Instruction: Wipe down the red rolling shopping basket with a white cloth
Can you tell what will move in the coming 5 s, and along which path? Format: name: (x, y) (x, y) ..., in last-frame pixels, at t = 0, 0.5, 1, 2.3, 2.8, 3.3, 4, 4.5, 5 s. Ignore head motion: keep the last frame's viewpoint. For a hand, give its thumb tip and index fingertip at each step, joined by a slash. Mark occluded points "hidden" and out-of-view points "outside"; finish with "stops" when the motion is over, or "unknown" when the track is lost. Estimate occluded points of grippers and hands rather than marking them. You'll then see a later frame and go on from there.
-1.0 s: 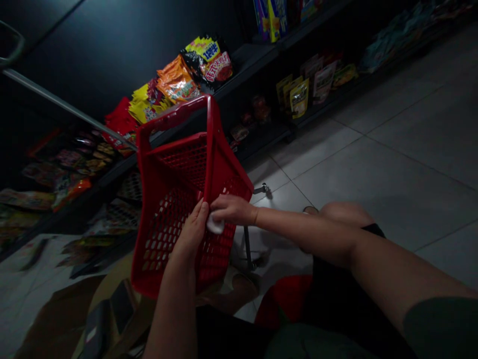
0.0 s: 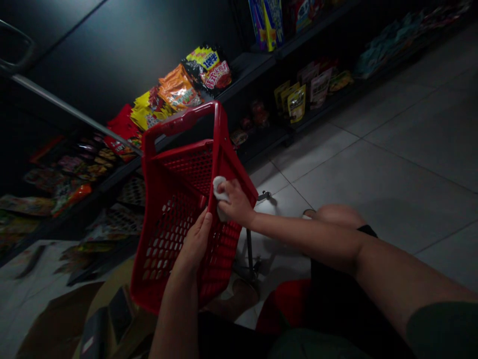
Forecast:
red rolling shopping basket: (192, 205) (192, 205) (194, 207) (195, 204) (193, 201) (193, 204) (188, 208) (183, 211) (185, 212)
white cloth: (220, 193) (237, 179) (234, 151) (257, 192) (256, 202) (251, 215) (240, 161) (239, 167) (258, 183)
left hand: (209, 213)/(214, 206) (211, 214)/(215, 206) (213, 215)/(215, 205) (218, 180)/(209, 166) (217, 180)/(213, 167) (217, 183)/(215, 170) (210, 192)/(222, 187) (209, 195)/(221, 189) (210, 197)/(220, 191)
right hand: (222, 200)/(217, 192) (240, 180)/(235, 175) (241, 159)/(234, 150) (257, 200)/(256, 194) (256, 208)/(256, 203) (251, 214)/(249, 210) (246, 170)/(236, 158) (245, 178)/(237, 169) (258, 190)/(257, 177)

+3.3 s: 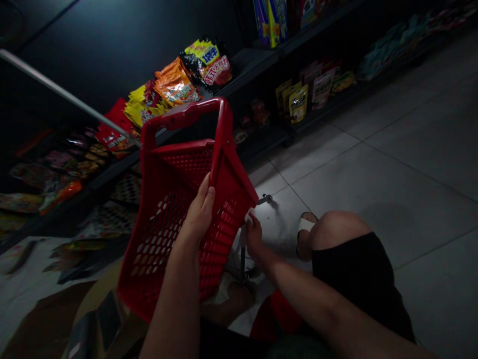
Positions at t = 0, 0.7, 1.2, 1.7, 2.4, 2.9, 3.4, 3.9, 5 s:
red rolling shopping basket: (187, 209) (181, 214) (175, 218) (178, 218) (176, 215) (179, 219) (169, 227) (165, 233) (177, 223)
white cloth: (249, 218) (237, 166) (236, 172) (257, 186) (241, 196) (210, 195) (217, 159) (223, 121) (229, 172)
left hand: (213, 187)/(211, 173) (204, 198)/(218, 191) (203, 201)/(217, 194) (204, 203)/(216, 196) (203, 201)/(215, 195) (206, 202)/(218, 198) (204, 203)/(219, 197) (200, 212)/(217, 205) (185, 230)/(195, 239)
right hand: (248, 218)/(246, 213) (244, 175)/(233, 162) (242, 183)/(234, 173) (256, 195)/(255, 180) (244, 198)/(249, 183) (221, 208)/(213, 194) (230, 176)/(212, 168) (240, 135)/(222, 132) (245, 183)/(228, 183)

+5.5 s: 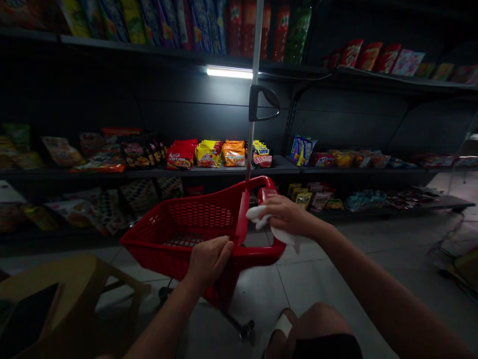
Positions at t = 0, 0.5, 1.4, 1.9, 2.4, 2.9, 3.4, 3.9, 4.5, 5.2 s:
red rolling shopping basket: (211, 233) (202, 239) (194, 247) (196, 250) (201, 249) (207, 250) (212, 248) (213, 249) (218, 237) (220, 241)
white cloth: (261, 216) (246, 228) (220, 248) (241, 209) (238, 219) (222, 245) (242, 221) (234, 237) (212, 275) (260, 242)
left hand: (230, 242)/(225, 256) (222, 238)/(221, 254) (192, 257)/(197, 275) (185, 262)/(189, 284) (183, 262)/(190, 281) (181, 260)/(189, 280) (182, 257)/(188, 278) (181, 260)/(186, 282) (181, 259)/(185, 281) (188, 255)/(189, 277)

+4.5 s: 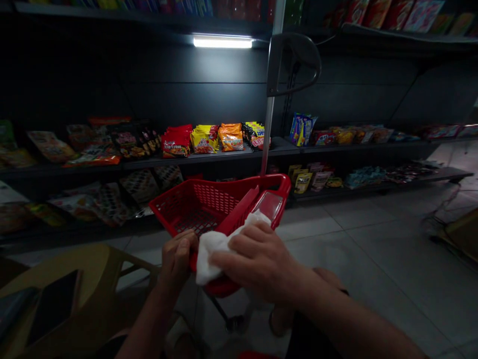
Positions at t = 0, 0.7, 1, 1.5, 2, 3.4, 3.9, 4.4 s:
red rolling shopping basket: (221, 217) (223, 221) (228, 216) (238, 210) (242, 207) (226, 221) (212, 239) (217, 227)
white cloth: (218, 249) (263, 218) (233, 268) (236, 260) (215, 270) (225, 293) (233, 298) (226, 290)
left hand: (188, 238)/(194, 258) (194, 235)/(197, 254) (197, 233)/(199, 251) (228, 235)/(233, 243) (237, 236)/(238, 242) (192, 270)/(197, 287) (139, 304)/(152, 324) (151, 265)/(153, 291)
right hand: (229, 259)/(220, 251) (266, 227)/(260, 219) (233, 298)/(227, 282) (230, 277)/(228, 271) (214, 272)/(217, 258) (235, 253)/(226, 253) (241, 249)/(231, 252) (235, 248)/(225, 254)

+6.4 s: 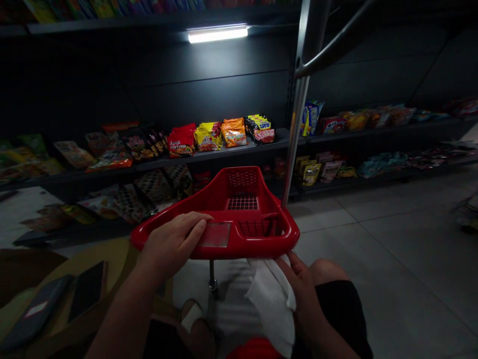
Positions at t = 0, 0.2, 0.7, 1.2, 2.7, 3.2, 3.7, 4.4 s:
red rolling shopping basket: (228, 214) (228, 214) (230, 209) (223, 214) (202, 208) (212, 210) (214, 207) (217, 211)
white cloth: (272, 299) (289, 296) (289, 222) (282, 217) (214, 238) (205, 240) (231, 214) (266, 208)
left hand: (203, 223)/(210, 221) (203, 219)/(210, 219) (206, 217)/(213, 214) (187, 218)/(195, 217) (170, 231)/(167, 248) (165, 217)/(175, 216) (192, 219)/(185, 230) (184, 240)/(181, 247)
right hand: (273, 260)/(270, 247) (288, 293)/(289, 289) (293, 227)/(280, 218) (286, 210)/(278, 203) (203, 233)/(207, 232) (202, 220)/(202, 224) (229, 216)/(225, 208) (262, 206)/(259, 204)

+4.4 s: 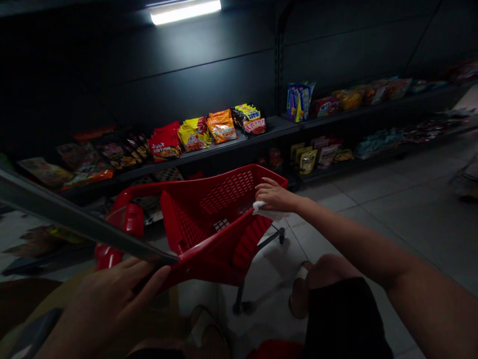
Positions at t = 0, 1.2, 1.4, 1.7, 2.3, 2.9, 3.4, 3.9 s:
red rolling shopping basket: (205, 224) (208, 214) (208, 215) (208, 211) (209, 210) (208, 211) (209, 212) (208, 216)
white cloth: (263, 209) (198, 251) (224, 266) (215, 248) (231, 233) (233, 240) (222, 232) (250, 211)
left hand: (166, 271)/(166, 275) (173, 235)/(176, 249) (183, 233)/(182, 242) (195, 232)/(189, 240) (193, 230)/(188, 239) (187, 240)/(184, 243) (186, 245)/(185, 248) (189, 247)/(185, 254)
right hand: (258, 209)/(255, 206) (206, 262)/(197, 253) (224, 272)/(215, 271) (210, 265)/(201, 265) (236, 236)/(231, 225) (240, 234)/(237, 227) (228, 240)/(224, 230) (247, 218)/(243, 209)

